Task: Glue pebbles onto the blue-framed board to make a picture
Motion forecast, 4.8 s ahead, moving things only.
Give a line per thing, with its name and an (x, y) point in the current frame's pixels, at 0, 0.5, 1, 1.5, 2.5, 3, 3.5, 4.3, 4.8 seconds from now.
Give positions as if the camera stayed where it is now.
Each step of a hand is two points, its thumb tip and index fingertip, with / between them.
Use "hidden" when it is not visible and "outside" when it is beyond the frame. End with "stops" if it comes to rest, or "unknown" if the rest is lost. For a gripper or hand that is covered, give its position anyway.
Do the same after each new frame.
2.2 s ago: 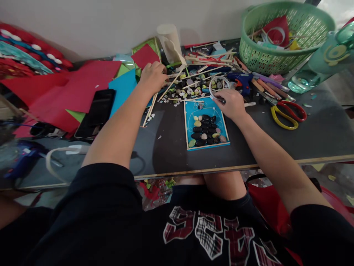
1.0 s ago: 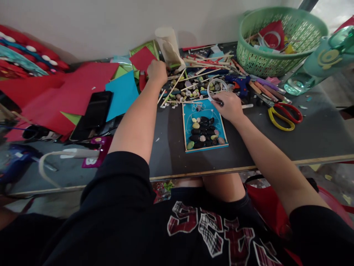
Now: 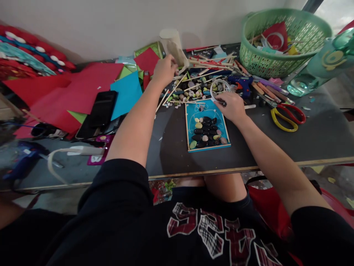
left hand: (180, 62)/(175, 65) (182, 72)/(184, 69) (190, 70)/(179, 73) (184, 77)/(179, 74) (167, 55)/(190, 58) unknown

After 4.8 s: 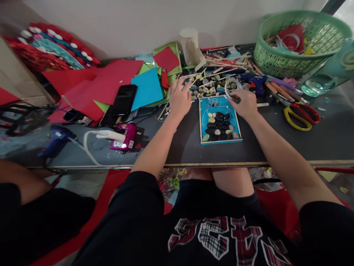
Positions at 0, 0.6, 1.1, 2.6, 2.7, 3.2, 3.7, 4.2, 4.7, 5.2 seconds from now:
thin white tape roll: (233, 89) (226, 94) (225, 96) stops
left hand: (194, 92)/(197, 82) (215, 104)/(213, 98) (219, 106)/(215, 96) (219, 104)/(214, 101) (219, 104)/(215, 100) (217, 103)/(213, 98) (216, 102)/(213, 96) (217, 102)/(216, 95) (219, 105)/(219, 96) (216, 104)/(221, 97)
right hand: (227, 99)/(227, 98) (219, 104)/(220, 101) (218, 102)/(216, 103) (216, 103)/(215, 104) (216, 102)/(215, 104) (217, 100)/(216, 100) (217, 99)/(215, 99) (218, 101)/(216, 102) (218, 103)/(219, 103) (218, 102)/(221, 105)

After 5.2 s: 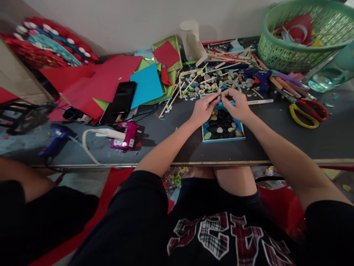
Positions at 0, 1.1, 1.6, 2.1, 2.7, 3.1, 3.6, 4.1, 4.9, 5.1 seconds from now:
thin white tape roll: (226, 90) (226, 91) (225, 92) (227, 92) (226, 92) (225, 95) (214, 100) stops
left hand: (219, 101)/(224, 94) (220, 100)/(223, 93) (217, 98)/(220, 90) (217, 98)/(217, 90) (217, 99)/(217, 94) (217, 100)/(220, 102) (213, 101)/(217, 103) stops
right hand: (220, 99)/(223, 102) (221, 96)/(222, 100) (229, 89)/(230, 92) (255, 70)/(255, 75) (254, 74)/(255, 79) (250, 75)/(246, 79) (236, 84)/(234, 84) (233, 87)/(233, 84) (237, 87)/(241, 88) (236, 86)/(239, 85)

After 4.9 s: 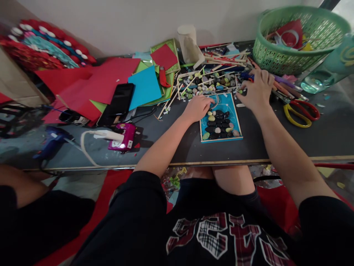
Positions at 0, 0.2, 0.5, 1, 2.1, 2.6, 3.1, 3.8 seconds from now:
left hand: (210, 102)/(214, 104) (210, 102)/(214, 104) (210, 102)/(214, 104) (210, 102)/(214, 104) (234, 90)/(231, 90) (234, 85)/(234, 90) (224, 73)/(220, 73) (194, 86)/(195, 83)
right hand: (233, 88)/(238, 90) (232, 87)/(236, 87) (240, 84)/(241, 88) (235, 86)/(237, 88) (237, 92)/(237, 81) (236, 91)/(238, 83) (236, 94)/(234, 90) (234, 99)/(233, 95)

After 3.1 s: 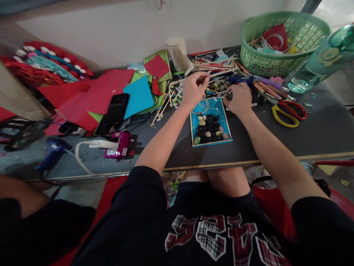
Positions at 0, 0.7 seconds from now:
left hand: (211, 78)/(209, 78) (184, 93)/(186, 90)

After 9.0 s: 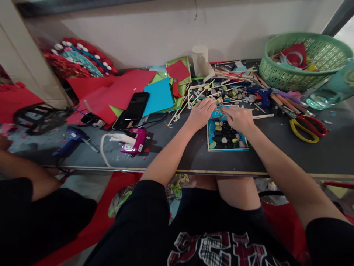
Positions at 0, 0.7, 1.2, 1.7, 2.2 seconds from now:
left hand: (214, 108)/(217, 108) (208, 106)/(210, 110) (217, 111)/(217, 115) (216, 114)/(216, 115) (216, 115)/(216, 115)
right hand: (223, 111)/(220, 110) (227, 104)/(231, 98) (232, 100)/(230, 106) stops

